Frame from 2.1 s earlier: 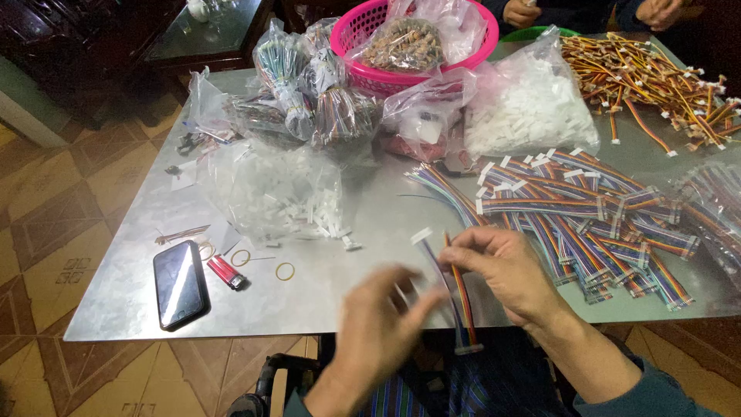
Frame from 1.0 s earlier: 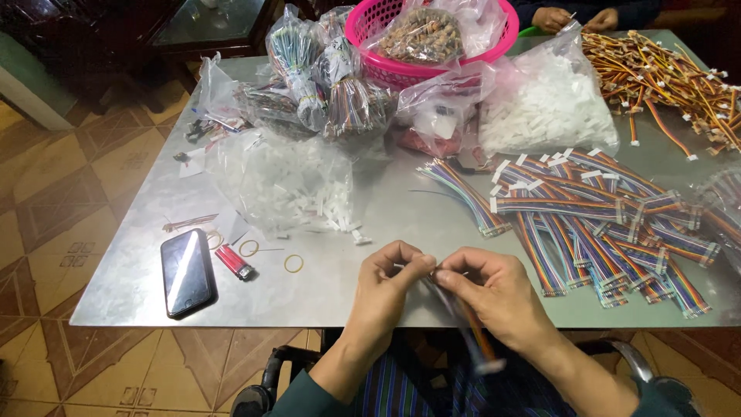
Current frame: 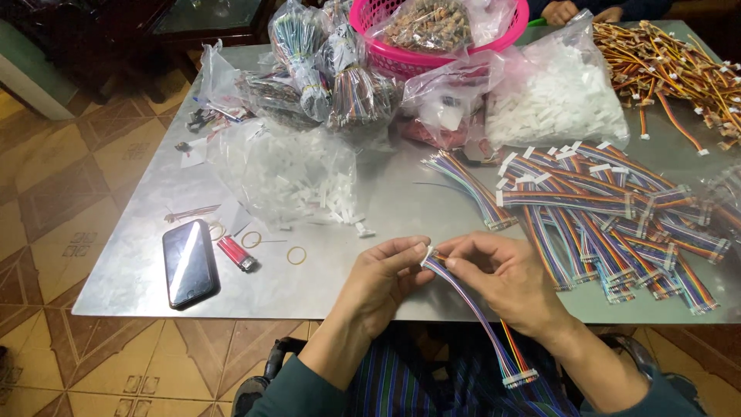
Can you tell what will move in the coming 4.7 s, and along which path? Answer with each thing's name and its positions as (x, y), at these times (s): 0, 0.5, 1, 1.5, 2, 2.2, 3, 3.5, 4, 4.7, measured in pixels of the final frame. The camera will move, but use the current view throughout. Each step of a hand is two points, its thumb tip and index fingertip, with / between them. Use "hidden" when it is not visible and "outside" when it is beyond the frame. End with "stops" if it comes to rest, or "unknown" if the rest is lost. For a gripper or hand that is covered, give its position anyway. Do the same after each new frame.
rainbow ribbon cable: (482, 310) (483, 313) (488, 317) (481, 304) (456, 267) (454, 268) (578, 171) stops
rainbow ribbon cable: hidden hidden hidden hidden hidden hidden (466, 182) (459, 188) (431, 205) (430, 225)
left hand: (427, 248)/(428, 244) (427, 249)/(430, 246) (437, 260)/(436, 247) (437, 257)/(434, 248) (439, 256)/(438, 247) (440, 257)/(438, 248) (435, 253)/(438, 246) (438, 254)/(438, 248) (443, 246)/(436, 233) (438, 272)/(422, 235)
right hand: (447, 264)/(448, 265) (449, 261)/(448, 266) (454, 259)/(455, 273) (452, 256)/(451, 265) (451, 256)/(454, 267) (450, 257)/(454, 269) (482, 219)/(511, 214) (470, 213)/(472, 212) (509, 256)/(521, 256) (433, 266)/(436, 272)

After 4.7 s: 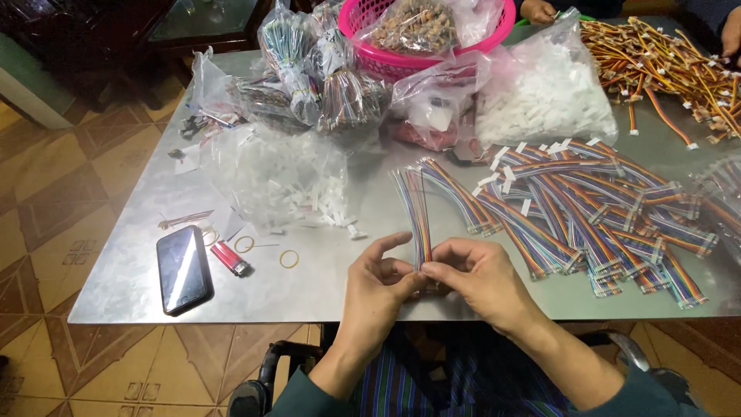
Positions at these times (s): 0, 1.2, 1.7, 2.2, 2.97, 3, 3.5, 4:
rainbow ribbon cable: (419, 226) (452, 251) (468, 273) (458, 294) (446, 308) (447, 307) (456, 305) (453, 291)
left hand: (427, 272)/(412, 236) (437, 302)/(429, 241) (452, 323)/(445, 259) (441, 271)/(432, 280) (433, 258)/(427, 266) (434, 258)/(425, 265) (429, 252)/(419, 265) (422, 250)/(420, 264)
right hand: (422, 266)/(426, 272) (428, 271)/(432, 276) (457, 239)/(468, 238) (436, 265)/(446, 273) (422, 283)/(421, 282) (423, 283)/(421, 280) (424, 279)/(433, 282) (428, 265)/(431, 279)

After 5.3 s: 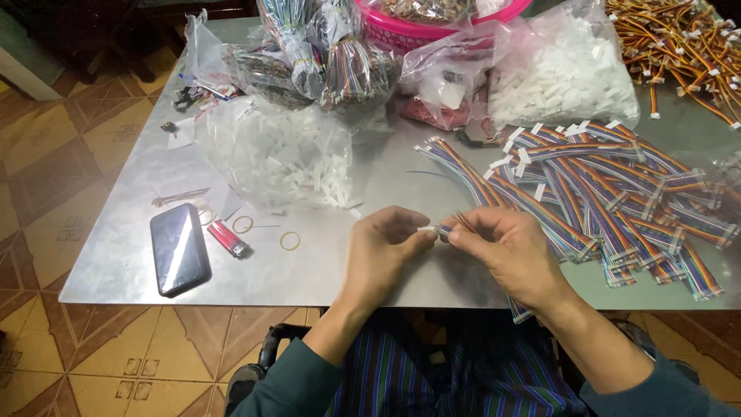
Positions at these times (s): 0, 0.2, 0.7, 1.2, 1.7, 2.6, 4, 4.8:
rainbow ribbon cable: (475, 257) (476, 256) (477, 253) (477, 256) (477, 255) (481, 269) stops
left hand: (436, 238)/(426, 222) (429, 229)/(425, 219) (424, 217)/(429, 200) (425, 219)/(434, 206) (425, 221)/(434, 210) (434, 238)/(439, 217) (432, 235)/(435, 216) (426, 236)/(431, 217)
right hand: (444, 233)/(444, 232) (449, 233)/(448, 232) (449, 234)/(450, 236) (447, 238)/(446, 239) (450, 236)/(447, 239) (452, 242)/(454, 251) (445, 240)/(444, 245) (443, 237)/(439, 239)

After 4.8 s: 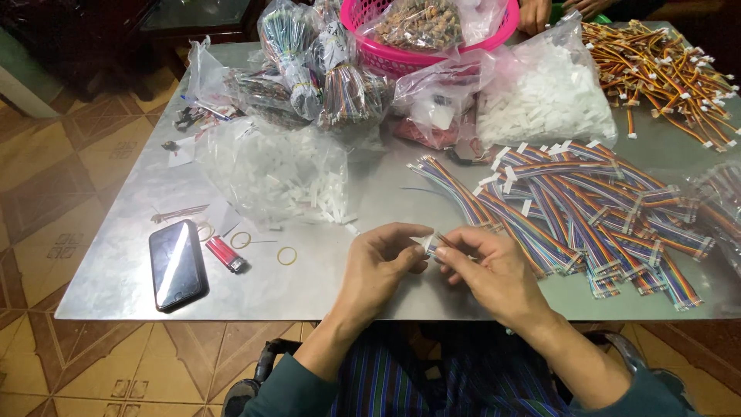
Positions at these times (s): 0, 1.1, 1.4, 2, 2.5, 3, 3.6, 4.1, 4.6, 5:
rainbow ribbon cable: (472, 278) (469, 280) (466, 282) (459, 278) (439, 224) (456, 247) (459, 306) (459, 323) (480, 300) (478, 294)
small white plastic connector: (431, 242) (434, 240) (437, 241) (440, 219) (425, 160) (451, 181) hidden hidden hidden hidden
left hand: (422, 249)/(426, 231) (427, 239)/(433, 252) (432, 241)/(436, 253) (426, 234)/(433, 246) (450, 280)/(440, 298) (461, 306)/(452, 318) (441, 252)/(426, 224) (437, 251)/(429, 257) (421, 266)/(421, 260) (417, 272)/(416, 269)
right hand: (438, 249)/(434, 251) (439, 248)/(435, 251) (440, 250)/(435, 257) (439, 238)/(431, 229) (436, 272)/(437, 275) (460, 235)/(465, 235) (445, 255)/(449, 263) (431, 272)/(434, 272) (445, 247)/(444, 247) (455, 240)/(454, 238)

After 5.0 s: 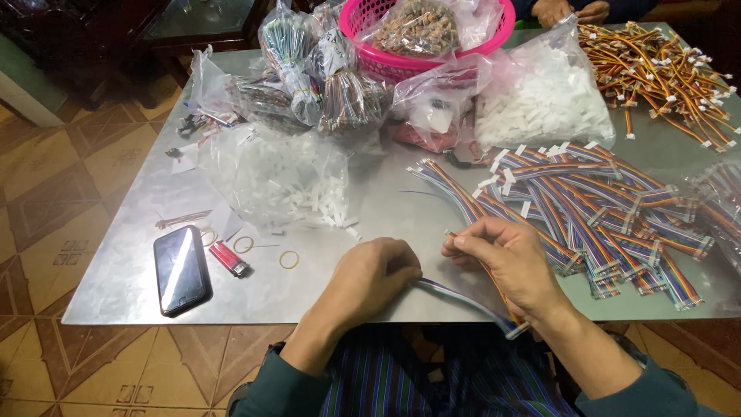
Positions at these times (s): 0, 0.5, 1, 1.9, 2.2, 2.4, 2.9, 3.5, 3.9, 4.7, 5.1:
rainbow ribbon cable: (477, 295) (478, 296) (479, 299) (478, 299) (455, 264) (453, 264) (448, 265) (582, 176) stops
rainbow ribbon cable: hidden hidden hidden hidden hidden hidden hidden (452, 192) (444, 192) (440, 224) (451, 226)
small white plastic connector: hidden (422, 244) (428, 248) (432, 244) (432, 243) (432, 244) (435, 248) (484, 208) (522, 178) stops
left hand: (416, 274)/(415, 271) (417, 244)/(419, 233) (423, 248)/(427, 240) (430, 253)/(428, 237) (433, 253)/(429, 236) (433, 251)/(429, 237) (434, 253)/(431, 246) (429, 248)/(425, 233) (431, 241)/(428, 238) (438, 272)/(431, 282) (440, 285)/(437, 294)
right hand: (453, 242)/(453, 240) (447, 248)/(447, 248) (442, 254)/(443, 258) (450, 248)/(439, 257) (451, 242)/(440, 251) (451, 250)/(439, 258) (441, 252)/(442, 266) (477, 221)/(488, 200) (457, 224)/(454, 219) (440, 265)/(440, 274) (431, 270)/(428, 272)

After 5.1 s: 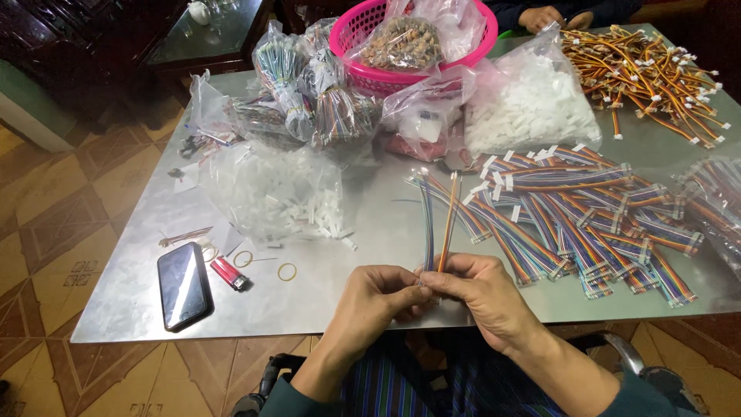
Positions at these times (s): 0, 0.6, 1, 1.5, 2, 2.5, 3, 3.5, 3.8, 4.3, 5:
rainbow ribbon cable: (438, 232) (457, 263) (469, 271) (458, 305) (446, 317) (452, 323) (466, 292) (478, 282) (473, 277) (468, 273) (467, 274)
small white plastic connector: (350, 243) (350, 243) (350, 243) (350, 243) (350, 243) (350, 243) (350, 243) (360, 241) (401, 244) (414, 241) (419, 244)
left hand: (430, 290)/(428, 298) (438, 312)/(436, 320) (447, 328)/(444, 331) (443, 272)/(440, 273) (438, 270)/(428, 278) (444, 274)/(433, 284) (416, 271)/(409, 247) (360, 252)/(354, 247) (408, 252)/(404, 236) (415, 242)/(415, 235) (413, 239)/(420, 232)
right hand: (422, 276)/(420, 278) (439, 261)/(440, 255) (462, 237)/(476, 233) (443, 269)/(462, 275) (427, 285)/(453, 298) (431, 294)/(446, 301) (432, 266)/(441, 273) (441, 264)/(446, 265) (440, 257)/(445, 259) (436, 254)/(437, 253) (433, 262)/(438, 265)

